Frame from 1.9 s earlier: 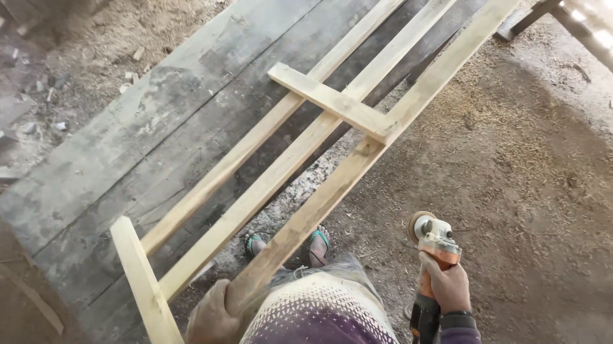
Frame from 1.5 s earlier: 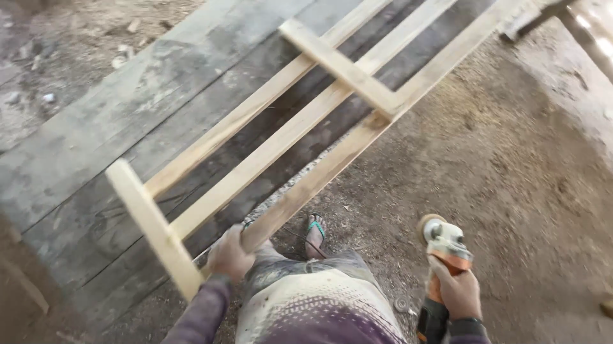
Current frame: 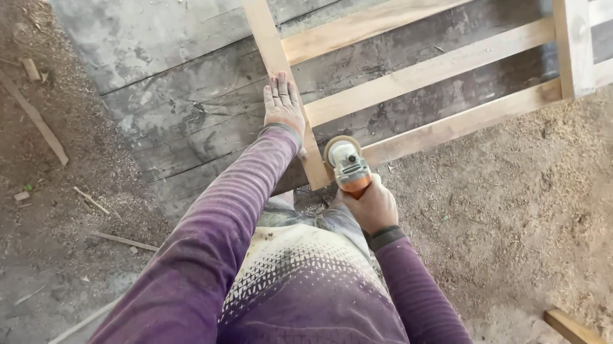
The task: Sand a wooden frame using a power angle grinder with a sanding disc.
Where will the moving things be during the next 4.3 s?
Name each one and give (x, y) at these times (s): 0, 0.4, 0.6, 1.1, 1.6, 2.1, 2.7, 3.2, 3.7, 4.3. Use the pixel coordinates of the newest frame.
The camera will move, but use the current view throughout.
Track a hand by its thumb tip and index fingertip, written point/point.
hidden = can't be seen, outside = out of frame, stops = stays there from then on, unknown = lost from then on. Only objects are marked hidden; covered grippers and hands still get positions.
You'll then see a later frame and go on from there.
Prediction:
orange and black angle grinder with sanding disc: (353, 177) (357, 195) (393, 182) (496, 143) (411, 161) (360, 181) (387, 185) (452, 165) (516, 144) (356, 175)
slatted wooden frame: (441, 67) (435, 67) (434, 70) (432, 68) (424, 71) (413, 73) stops
right hand: (341, 192)/(361, 183) (349, 210)/(369, 200) (383, 196)/(398, 191) (478, 147)/(486, 140) (399, 170)/(418, 169) (358, 197)/(372, 183) (385, 199)/(399, 191) (440, 178)/(463, 173) (501, 151)/(508, 146) (356, 190)/(370, 180)

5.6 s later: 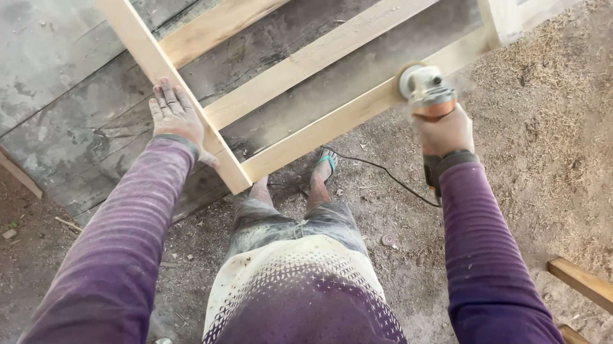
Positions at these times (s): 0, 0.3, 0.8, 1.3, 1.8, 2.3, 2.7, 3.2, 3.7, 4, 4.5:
orange and black angle grinder with sanding disc: (432, 104) (422, 102) (324, 151) (425, 84) (467, 55) (428, 88) (379, 127) (478, 70) (469, 51) (443, 66) (399, 102)
slatted wooden frame: (330, 48) (330, 47) (345, 32) (345, 17) (339, 26) (341, 26) (346, 24) (345, 26) stops
left hand: (218, 164)/(172, 86) (217, 163)/(170, 83) (214, 162)/(166, 81) (234, 180)/(190, 110) (237, 187)/(190, 119) (236, 187)/(190, 118) (235, 189)/(191, 118) stops
right hand: (411, 119)/(423, 107) (405, 116)/(419, 107) (331, 166)/(346, 150) (410, 100)/(429, 93) (454, 67)/(458, 62) (418, 106)/(420, 94) (387, 140)/(399, 128) (460, 87)/(468, 79) (455, 67)/(457, 64) (433, 85)/(435, 78) (401, 117)/(413, 108)

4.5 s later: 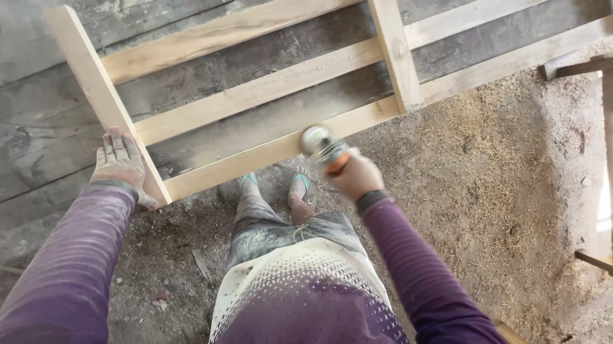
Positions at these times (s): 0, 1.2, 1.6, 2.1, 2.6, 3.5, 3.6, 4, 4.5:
orange and black angle grinder with sanding disc: (329, 155) (261, 196) (344, 165) (232, 193) (151, 154) (227, 146) (240, 139) (210, 137) (146, 164)
slatted wooden frame: (292, 78) (295, 96) (284, 96) (246, 117) (221, 107) (237, 104) (240, 103) (245, 106) (237, 102)
left hand: (157, 210)/(123, 135) (156, 222)/(127, 147) (155, 228)/(123, 152) (143, 227)/(110, 156) (137, 226)/(113, 157) (135, 228)/(113, 159) (136, 230)/(113, 160) (135, 230)/(108, 161) (132, 228)/(107, 160)
right hand: (328, 170)/(341, 163) (267, 210)/(278, 197) (334, 179)/(347, 171) (220, 205)/(240, 190) (137, 171)/(167, 159) (209, 159)/(234, 156) (223, 153)/(242, 145) (195, 149)/(212, 143) (143, 181)/(165, 171)

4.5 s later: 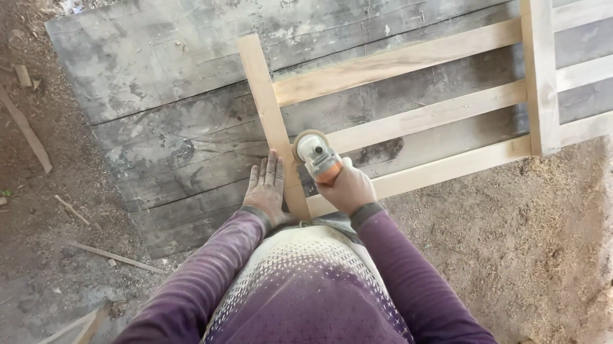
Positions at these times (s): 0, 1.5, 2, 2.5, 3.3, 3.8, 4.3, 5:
orange and black angle grinder with sanding disc: (323, 164) (491, 130) (517, 127) (463, 138) (500, 138) (510, 126) (451, 142) (355, 161)
slatted wooden frame: (431, 116) (442, 118) (443, 122) (441, 124) (444, 122) (442, 122) (434, 121) (431, 125)
left hand: (301, 223)/(277, 157) (298, 228)/(271, 164) (300, 233)/(271, 165) (297, 231)/(273, 165) (301, 234)/(272, 166) (301, 234)/(273, 168) (298, 236)/(269, 170) (298, 231)/(272, 162)
right hand: (321, 180)/(338, 172) (477, 144)/(494, 140) (502, 135)/(504, 133) (452, 149)/(455, 142) (486, 153)/(495, 146) (494, 135)/(498, 133) (442, 154)/(452, 152) (358, 175)/(373, 166)

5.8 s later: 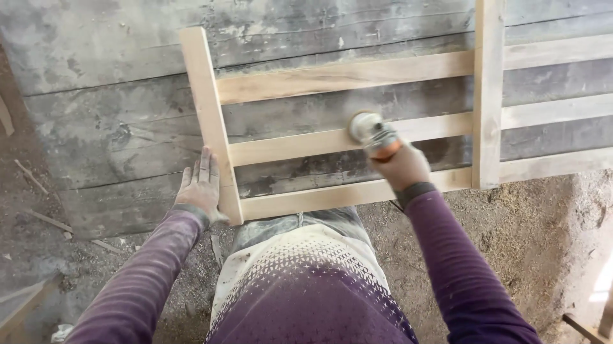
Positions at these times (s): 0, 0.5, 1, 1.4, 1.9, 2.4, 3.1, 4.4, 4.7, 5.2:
orange and black angle grinder with sanding disc: (378, 141) (460, 136) (377, 152) (279, 154) (248, 180) (349, 158) (404, 138) (244, 105) (284, 106) (378, 91)
slatted wooden frame: (393, 132) (390, 127) (383, 129) (362, 135) (360, 127) (373, 124) (373, 132) (338, 120) (344, 121) (353, 119)
left hand: (229, 226)/(211, 154) (227, 224)/(204, 152) (227, 223)/(207, 152) (223, 221)/(207, 151) (220, 217)/(202, 151) (222, 222)/(200, 151) (222, 220)/(202, 148) (217, 208)/(205, 150) stops
right hand: (371, 159)/(384, 148) (443, 141)/(453, 138) (363, 164)/(375, 154) (272, 168)/(292, 165) (252, 197)/(271, 185) (341, 176)/(358, 171) (393, 136)/(398, 134) (233, 121)/(259, 114) (272, 121)/(295, 114) (358, 96)/(370, 91)

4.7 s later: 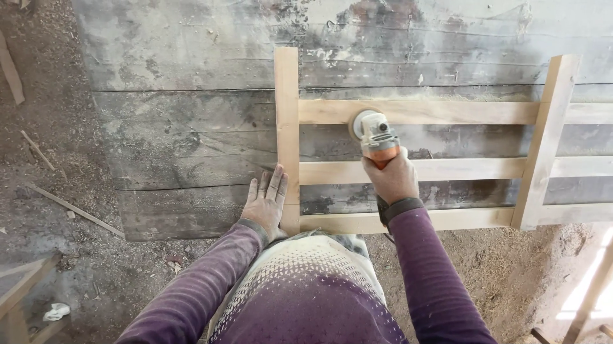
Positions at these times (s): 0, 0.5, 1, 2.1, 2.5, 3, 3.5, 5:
orange and black angle grinder with sanding disc: (379, 145) (467, 139) (379, 119) (380, 132) (438, 128) (499, 121) (488, 105) (521, 112)
slatted wooden frame: (439, 169) (442, 165) (438, 167) (447, 170) (450, 164) (439, 158) stops
left hand: (290, 238)/(283, 173) (288, 235)/(281, 171) (291, 234)/(283, 171) (288, 232)/(285, 169) (286, 237)/(275, 166) (288, 234)/(272, 167) stops
right hand: (366, 159)/(387, 153) (447, 140)/(456, 135) (365, 131)/(381, 122) (371, 149)/(392, 141) (425, 143)/(444, 138) (483, 133)/(496, 129) (475, 115)/(483, 113) (507, 115)/(509, 114)

